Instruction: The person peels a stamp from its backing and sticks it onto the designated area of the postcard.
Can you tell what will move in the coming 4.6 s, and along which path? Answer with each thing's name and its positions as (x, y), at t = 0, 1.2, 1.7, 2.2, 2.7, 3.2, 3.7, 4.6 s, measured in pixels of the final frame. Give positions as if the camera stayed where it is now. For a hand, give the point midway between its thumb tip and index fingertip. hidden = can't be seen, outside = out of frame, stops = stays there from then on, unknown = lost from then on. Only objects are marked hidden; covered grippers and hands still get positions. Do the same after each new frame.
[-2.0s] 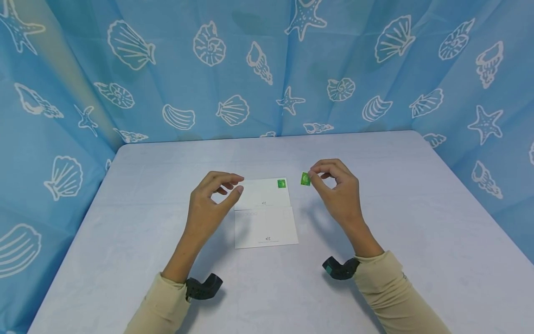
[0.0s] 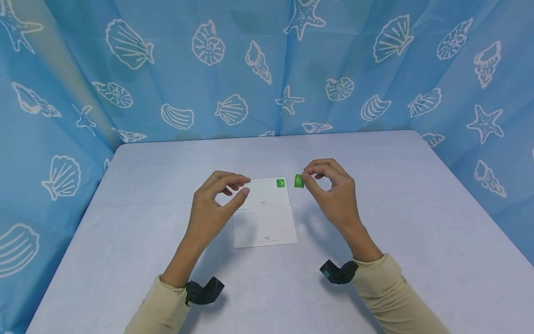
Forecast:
green postage stamp: (300, 181) (297, 182) (297, 183) (294, 184) (293, 185) (292, 186) (290, 188) (288, 189)

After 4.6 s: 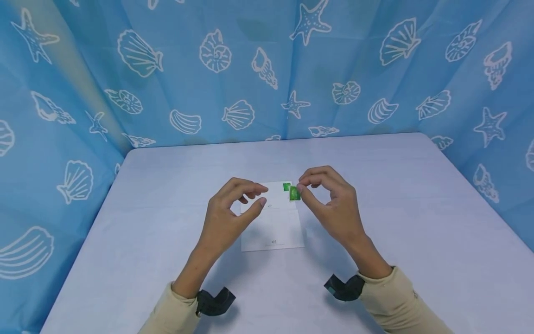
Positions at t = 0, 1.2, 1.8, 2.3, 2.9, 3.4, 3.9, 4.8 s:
green postage stamp: (295, 193) (292, 196) (292, 197) (290, 198) (288, 200) (284, 202) (282, 203) (280, 205)
left hand: (270, 194) (273, 197) (277, 199) (278, 198) (279, 199) stops
right hand: (301, 186) (299, 189) (298, 191) (296, 191) (293, 193) (290, 196) (288, 197) (287, 200)

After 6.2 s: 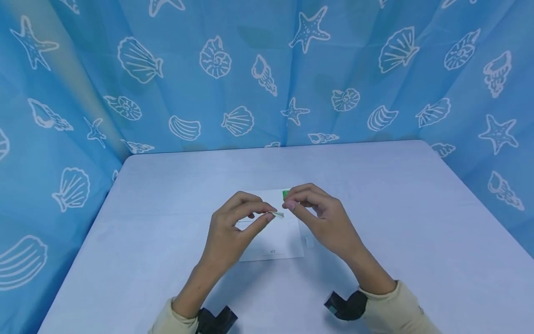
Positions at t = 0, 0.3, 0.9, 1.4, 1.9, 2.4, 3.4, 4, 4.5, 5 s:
green postage stamp: (278, 214) (281, 217) (284, 216) (282, 208) (277, 206) (276, 202) (275, 204) (276, 203) (271, 202) (270, 202)
small translucent stamp backing: hidden hidden hidden hidden hidden hidden hidden (287, 200) (295, 196) (298, 193)
right hand: (289, 205) (288, 210) (293, 215) (295, 207) (291, 205) (283, 208) (286, 209) (298, 201) (306, 195) (309, 194)

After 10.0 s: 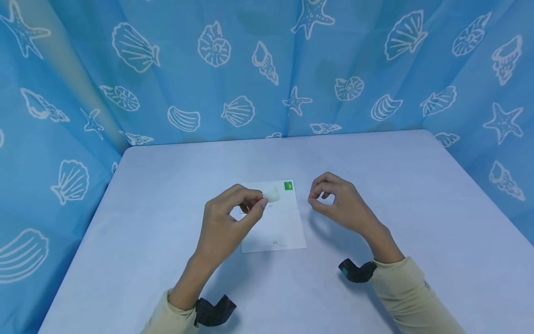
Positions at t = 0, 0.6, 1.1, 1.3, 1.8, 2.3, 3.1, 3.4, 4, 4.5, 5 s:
green postage stamp: (271, 195) (272, 195) (272, 194) (272, 194) (273, 194) (272, 195) (273, 195) (273, 195) (272, 194) (278, 200) (281, 205)
small translucent stamp backing: (305, 199) (305, 206) (305, 210) (305, 211) (306, 215) stops
right hand: (313, 201) (313, 206) (314, 209) (315, 210) (315, 214) (315, 214) (318, 211) (317, 199) (305, 192) (293, 199) (288, 204)

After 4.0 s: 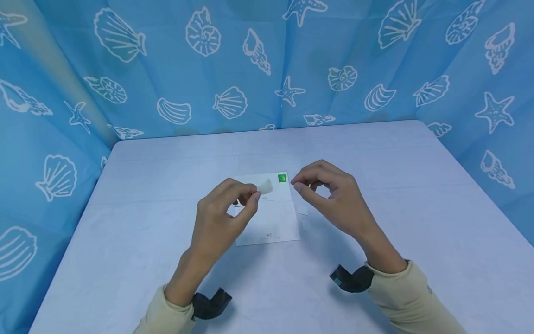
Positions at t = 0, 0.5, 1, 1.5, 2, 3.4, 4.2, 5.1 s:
green postage stamp: (264, 187) (270, 193) (274, 198) (275, 196) (281, 191) (287, 184) (291, 192) (294, 197)
left hand: (262, 194) (265, 196) (269, 198) (271, 199) (269, 196) (243, 211) (245, 222) (245, 224)
right hand: (298, 184) (285, 192) (281, 197) (283, 196) (288, 192) (295, 185) (298, 192) (301, 196)

